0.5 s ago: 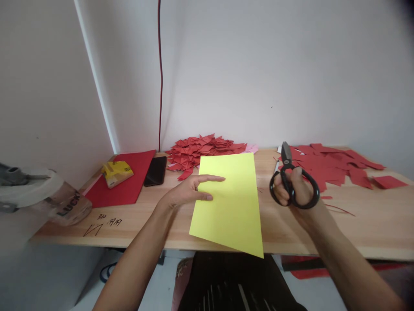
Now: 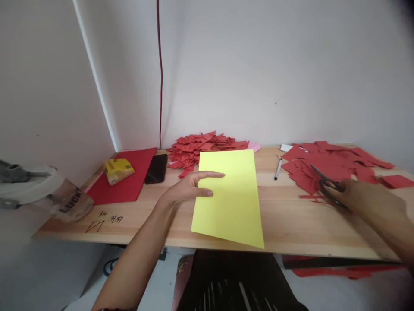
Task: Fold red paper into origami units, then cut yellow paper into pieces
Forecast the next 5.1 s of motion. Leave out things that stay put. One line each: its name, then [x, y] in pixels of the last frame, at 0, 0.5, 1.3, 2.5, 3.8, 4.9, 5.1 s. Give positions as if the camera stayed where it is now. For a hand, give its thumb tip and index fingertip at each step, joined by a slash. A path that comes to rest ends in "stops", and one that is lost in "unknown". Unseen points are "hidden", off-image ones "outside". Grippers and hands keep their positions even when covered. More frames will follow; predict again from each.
black-handled scissors: [316, 187] [331, 194] stops
stack of yellow paper sheets: [228, 196] [229, 194] [228, 193] [273, 175] stops
single yellow paper sheet: hidden hidden hidden [220, 179] [225, 178] [225, 184] [227, 174]
left hand: [216, 195]/[223, 176] [216, 194]/[223, 175] [219, 194]/[220, 162] [211, 177]/[210, 160] [209, 175]/[206, 174] [209, 173]/[208, 174] [210, 173]/[210, 174]

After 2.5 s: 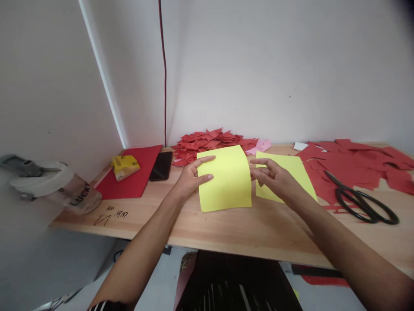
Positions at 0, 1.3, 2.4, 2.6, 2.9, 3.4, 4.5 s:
single yellow paper sheet: [224, 179] [230, 178] [230, 184] [233, 173] [233, 177] [236, 188] [236, 188]
left hand: [215, 177]/[214, 158] [212, 174]/[210, 173] [213, 173]/[212, 174] stops
right hand: [251, 171]/[249, 164] [246, 179]/[244, 186] [248, 175]/[246, 176] [247, 175]/[245, 181] [247, 176]/[246, 179] stops

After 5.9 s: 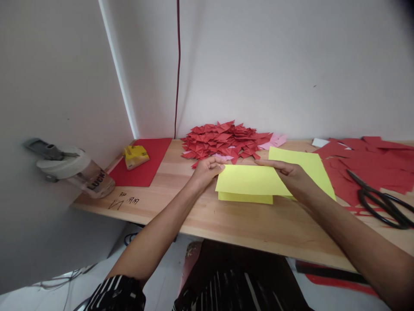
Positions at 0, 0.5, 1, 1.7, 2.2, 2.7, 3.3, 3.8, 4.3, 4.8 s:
single yellow paper sheet: [249, 181] [251, 186] [251, 188] [249, 194] [248, 197] [253, 194] [253, 189] [254, 203] [256, 199] [262, 174]
left hand: [229, 167]/[228, 164] [229, 168]/[227, 169] [230, 169]/[225, 171] [240, 177]/[239, 180] [244, 177]/[240, 183] [244, 176]/[237, 181] [238, 173]/[231, 175] [250, 179]/[241, 179] [244, 171]/[236, 174] [243, 170]/[235, 165]
right hand: [263, 168]/[257, 162] [263, 170]/[258, 166] [264, 172]/[258, 169] [259, 178]/[252, 176] [257, 180]/[250, 177] [261, 174]/[256, 175] [264, 171]/[261, 172] [248, 178]/[251, 186] [251, 176]/[253, 185] [270, 159]/[270, 168]

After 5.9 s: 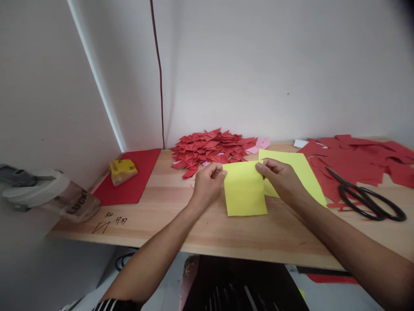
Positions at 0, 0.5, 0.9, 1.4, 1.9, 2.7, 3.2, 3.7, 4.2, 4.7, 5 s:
single yellow paper sheet: [245, 188] [245, 190] [246, 193] [245, 215] [234, 208] [226, 196] [227, 186] [234, 182] [231, 192] [232, 193] [234, 190]
left hand: [227, 173]/[223, 177] [228, 171]/[224, 180] [229, 172]/[224, 181] [237, 179]/[233, 188] [227, 175]/[221, 184] [214, 171]/[210, 177] [213, 172]/[210, 177] [219, 167]/[218, 174] [230, 173]/[224, 180] [226, 170]/[221, 175] [229, 170]/[226, 173]
right hand: [256, 164]/[263, 175] [254, 164]/[260, 176] [252, 166]/[255, 177] [238, 182]/[243, 191] [237, 188]/[242, 196] [243, 185]/[259, 192] [251, 180]/[240, 167] [252, 174]/[255, 184] [245, 180]/[256, 189] [247, 172]/[252, 185] [243, 177]/[245, 185]

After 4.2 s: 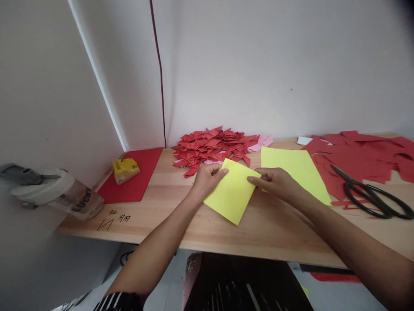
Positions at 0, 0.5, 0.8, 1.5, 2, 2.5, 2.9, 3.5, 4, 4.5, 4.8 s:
single yellow paper sheet: [232, 190] [233, 190] [236, 187] [245, 206] [242, 200] [249, 213] [247, 217] [243, 210] [234, 193] [234, 193] [238, 201]
left hand: [231, 171]/[225, 178] [227, 168]/[223, 173] [230, 168]/[227, 171] [240, 175]/[238, 182] [233, 173]/[232, 179] [236, 179]/[236, 183] [237, 181]/[235, 184] [233, 175]/[229, 181] [219, 165]/[217, 171] [218, 164]/[216, 171] [226, 169]/[222, 176]
right hand: [246, 177]/[258, 187] [248, 170]/[253, 182] [244, 175]/[246, 182] [242, 175]/[244, 181] [249, 170]/[253, 179] [243, 177]/[254, 185] [239, 184]/[245, 189] [240, 184]/[245, 190] [246, 179]/[256, 188] [247, 180]/[263, 190] [252, 177]/[260, 188]

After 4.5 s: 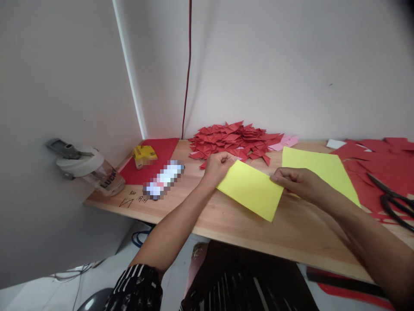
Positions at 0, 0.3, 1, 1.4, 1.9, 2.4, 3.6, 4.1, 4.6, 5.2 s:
single yellow paper sheet: [252, 188] [255, 197] [260, 198] [257, 194] [258, 195] [259, 195] [263, 182] [266, 169] [264, 168] [261, 171]
left hand: [238, 158]/[235, 164] [246, 163]/[240, 170] [247, 164]/[244, 171] [243, 162]/[239, 168] [243, 162]/[239, 170] [244, 162]/[239, 170] [243, 166]/[238, 169] [237, 151]/[237, 161] [241, 158]/[235, 146] [240, 165]/[240, 149]
right hand: [268, 178]/[284, 189] [274, 175]/[280, 187] [264, 177]/[275, 187] [266, 176]/[285, 187] stops

